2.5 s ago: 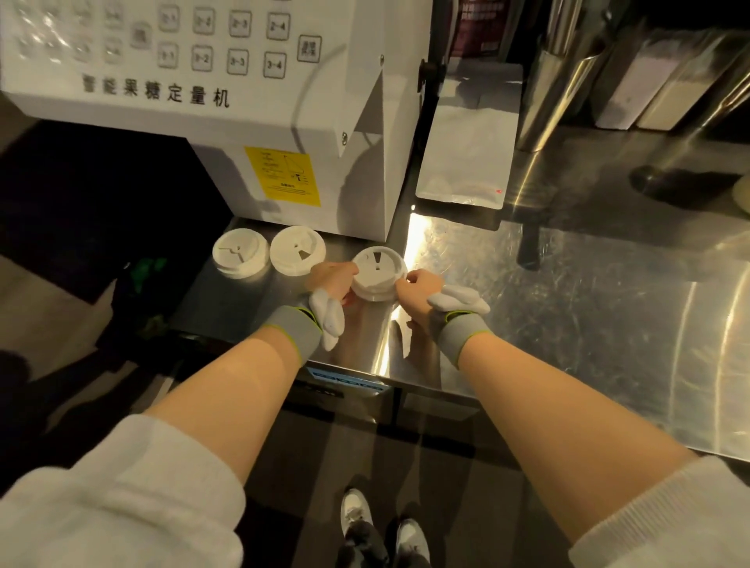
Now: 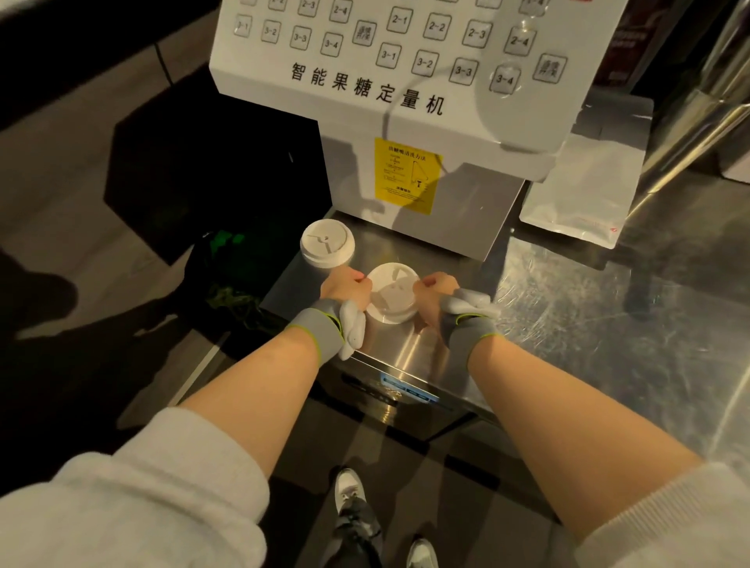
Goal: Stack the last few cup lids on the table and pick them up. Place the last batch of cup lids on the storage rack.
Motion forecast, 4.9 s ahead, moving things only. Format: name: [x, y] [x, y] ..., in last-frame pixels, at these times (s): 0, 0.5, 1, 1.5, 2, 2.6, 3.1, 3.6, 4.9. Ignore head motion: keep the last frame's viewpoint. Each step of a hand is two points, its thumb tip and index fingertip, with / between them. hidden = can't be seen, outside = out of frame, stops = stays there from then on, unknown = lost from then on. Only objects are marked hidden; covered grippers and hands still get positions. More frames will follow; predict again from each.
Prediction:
stack of white cup lids: [393, 293] [393, 292] [393, 303] [310, 263] outside hidden hidden hidden hidden
left hand: [366, 282]/[366, 278] [365, 287]/[370, 287] [369, 300]/[368, 299] [275, 263]/[268, 239] outside unknown
right hand: [412, 280]/[411, 291] [407, 278]/[408, 302] [409, 289]/[418, 297] [334, 247]/[350, 251] outside unknown

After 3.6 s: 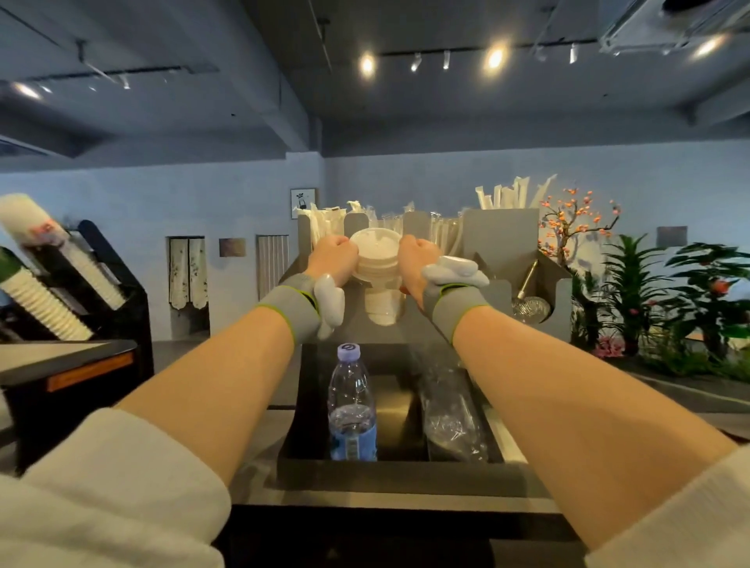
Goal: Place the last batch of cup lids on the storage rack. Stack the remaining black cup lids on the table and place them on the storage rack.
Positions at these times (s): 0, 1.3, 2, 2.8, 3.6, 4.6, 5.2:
stack of white cup lids: [377, 254] [388, 284] stops
left hand: [347, 253]/[360, 256] [371, 268]/[363, 268] [364, 289]/[365, 283] [416, 371]/[413, 327] outside outside outside
right hand: [402, 237]/[394, 252] [409, 277]/[403, 274] [398, 321]/[395, 275] [427, 412]/[431, 343] outside unknown

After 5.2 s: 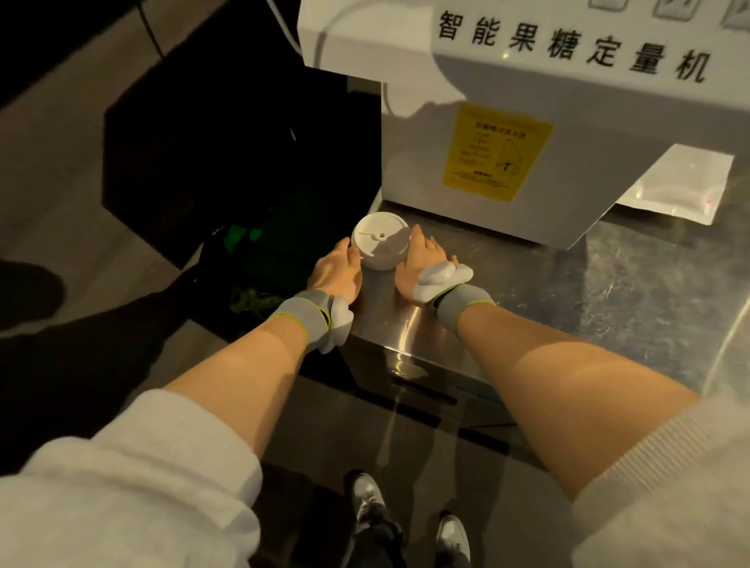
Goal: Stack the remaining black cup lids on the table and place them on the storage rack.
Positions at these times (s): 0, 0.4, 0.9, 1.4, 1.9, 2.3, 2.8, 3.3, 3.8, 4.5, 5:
stack of white cup lids: [381, 239] [368, 248] [356, 245] [189, 250] hidden hidden hidden hidden hidden hidden hidden
left hand: [350, 246]/[345, 239] [332, 243]/[335, 255] [310, 244]/[314, 248] [88, 238]/[138, 220] outside unknown
right hand: [401, 264]/[414, 227] [392, 273]/[400, 239] [374, 277]/[375, 210] [246, 286]/[271, 137] outside unknown

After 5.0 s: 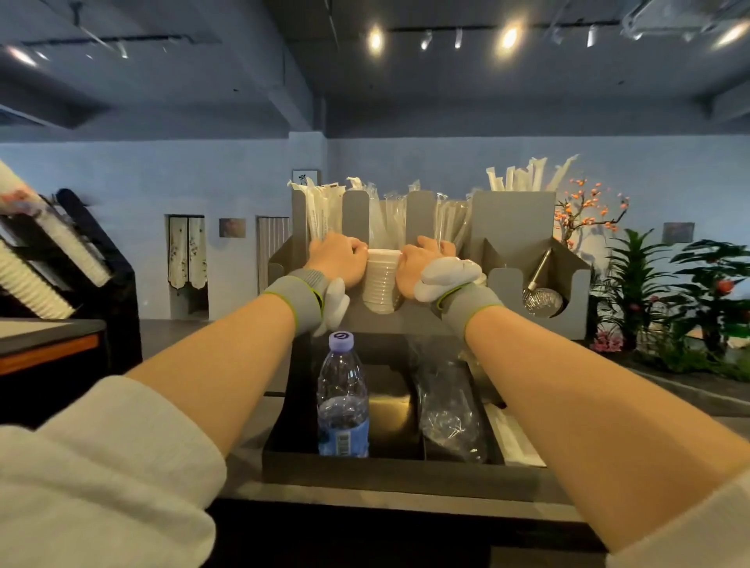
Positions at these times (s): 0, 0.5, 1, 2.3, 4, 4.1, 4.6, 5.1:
stack of white cup lids: [700, 494] [700, 494] [700, 494] [700, 494] [705, 487] [703, 487] [704, 489] [699, 426]
left hand: [360, 244]/[366, 256] [364, 248]/[366, 241] [450, 243]/[448, 232] [645, 503]/[656, 502] [677, 468]/[661, 467] [682, 468]/[661, 468] [696, 490]/[666, 475] [673, 416]/[659, 397]
right hand: [398, 267]/[398, 255] [430, 271]/[430, 241] [511, 276]/[514, 242] outside [744, 488]/outside [745, 484]/outside outside [721, 426]/[721, 415]

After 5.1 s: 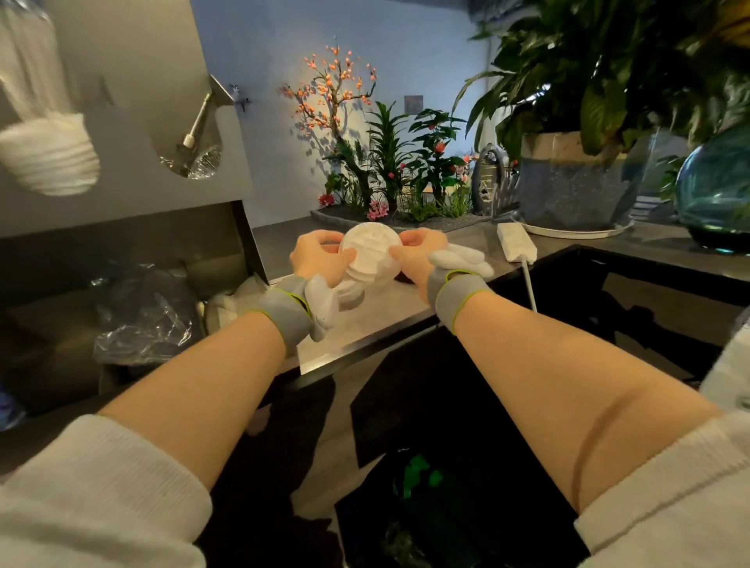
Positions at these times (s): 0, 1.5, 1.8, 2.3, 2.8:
stack of white cup lids: [371, 252] [23, 58] [27, 68] [45, 112] [52, 115]
left hand: [352, 249]/[345, 237] outside outside outside outside
right hand: [383, 246]/[388, 238] [48, 43]/[73, 45] [63, 59]/[78, 68] [61, 89]/[79, 101] [90, 62]/[103, 77]

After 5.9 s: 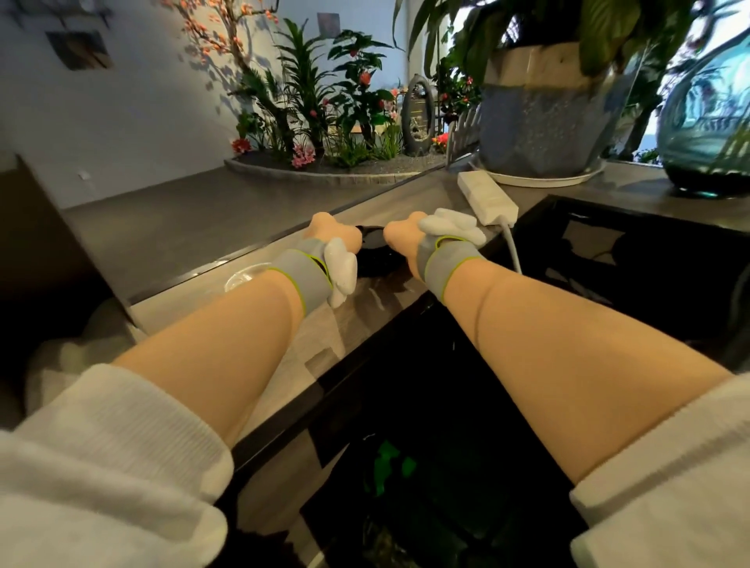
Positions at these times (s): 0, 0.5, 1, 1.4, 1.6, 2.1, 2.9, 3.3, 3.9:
black cup lids: [375, 252] [373, 240] [287, 210] hidden hidden hidden hidden hidden hidden
left hand: [349, 235]/[346, 243] [345, 233]/[342, 228] [241, 199]/[216, 177] unknown

